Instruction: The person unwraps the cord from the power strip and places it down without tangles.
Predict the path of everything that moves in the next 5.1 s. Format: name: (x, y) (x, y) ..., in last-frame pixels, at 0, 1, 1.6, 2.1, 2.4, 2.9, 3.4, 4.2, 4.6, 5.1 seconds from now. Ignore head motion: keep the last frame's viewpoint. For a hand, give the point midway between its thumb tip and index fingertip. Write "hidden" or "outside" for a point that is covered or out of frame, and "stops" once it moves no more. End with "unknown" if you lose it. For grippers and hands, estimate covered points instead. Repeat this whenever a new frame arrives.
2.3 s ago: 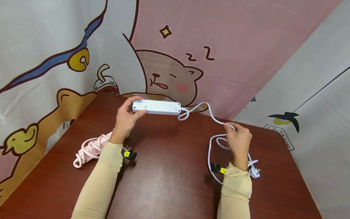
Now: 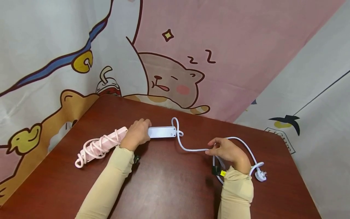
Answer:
pink power strip with cord: (104, 144) (104, 144) (104, 144) (101, 141) (102, 141) (112, 131) (164, 114) (196, 112) (192, 106) (186, 102)
left hand: (152, 133) (121, 119) (80, 146) (89, 153) (91, 152) (101, 138) (151, 116) (179, 112) (175, 105) (168, 101)
right hand: (211, 150) (201, 135) (135, 133) (127, 134) (127, 139) (142, 127) (187, 117) (216, 117) (214, 117) (207, 127)

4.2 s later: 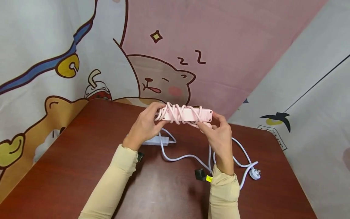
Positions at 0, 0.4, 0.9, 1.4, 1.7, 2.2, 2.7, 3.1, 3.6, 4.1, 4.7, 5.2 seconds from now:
pink power strip with cord: (186, 114) (181, 108) (175, 104) (176, 110) (179, 113) (180, 118) (179, 117) (176, 112) (167, 103) (165, 101) (170, 106) (175, 111)
left hand: (170, 114) (166, 107) (158, 103) (159, 106) (161, 108) (164, 111) (163, 110) (160, 106) (152, 101) (148, 99) (152, 103) (158, 106)
right hand: (208, 118) (205, 117) (199, 127) (207, 125) (210, 124) (216, 119) (217, 117) (214, 121) (212, 132) (220, 136) (229, 139) (222, 145)

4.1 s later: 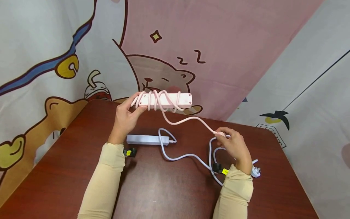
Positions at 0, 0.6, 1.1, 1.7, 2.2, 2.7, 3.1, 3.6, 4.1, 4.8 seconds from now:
pink power strip with cord: (165, 100) (170, 106) (175, 110) (176, 112) (177, 116) (177, 117) (174, 113) (170, 107) (167, 103) (167, 104)
left hand: (148, 99) (153, 103) (158, 106) (160, 107) (162, 109) (162, 110) (158, 108) (154, 104) (152, 101) (151, 101)
right hand: (220, 135) (229, 138) (222, 144) (218, 120) (186, 104) (182, 108) (184, 102) (188, 96) (197, 109) (197, 128)

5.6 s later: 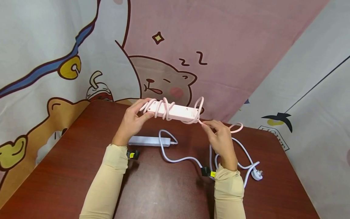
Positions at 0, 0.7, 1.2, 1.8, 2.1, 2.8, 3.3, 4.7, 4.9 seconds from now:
pink power strip with cord: (173, 112) (173, 112) (170, 109) (169, 109) (171, 110) (177, 116) (176, 116) (178, 119) (177, 120)
left hand: (157, 106) (157, 107) (153, 104) (153, 104) (155, 105) (161, 109) (162, 109) stops
right hand: (206, 124) (217, 119) (227, 118) (232, 122) (238, 124) (230, 118) (193, 109) (186, 112) (186, 113)

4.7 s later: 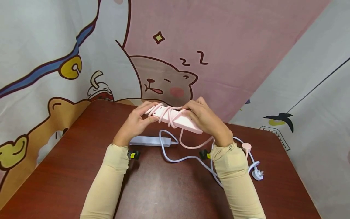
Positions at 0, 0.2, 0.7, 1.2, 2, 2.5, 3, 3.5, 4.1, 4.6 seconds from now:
pink power strip with cord: (178, 119) (178, 120) (177, 117) (177, 119) (180, 123) (176, 119) (174, 112) (170, 107) (168, 104) (171, 109)
left hand: (164, 111) (163, 112) (161, 109) (161, 109) (164, 112) (161, 111) (158, 106) (156, 103) (152, 100) (155, 103)
right hand: (186, 112) (187, 113) (189, 110) (193, 114) (187, 109) (192, 103) (197, 107) (197, 123) (197, 131) (201, 127)

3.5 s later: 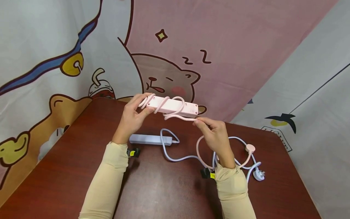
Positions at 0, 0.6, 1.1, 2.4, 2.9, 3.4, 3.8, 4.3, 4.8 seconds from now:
pink power strip with cord: (172, 106) (170, 103) (173, 108) (175, 115) (170, 110) (166, 104) (162, 100) (159, 97) (164, 103)
left hand: (158, 102) (154, 99) (156, 102) (160, 107) (157, 104) (152, 100) (148, 96) (142, 94) (148, 99)
right hand: (199, 122) (199, 130) (203, 126) (219, 118) (217, 120) (215, 123) (214, 126) (215, 127) (220, 126)

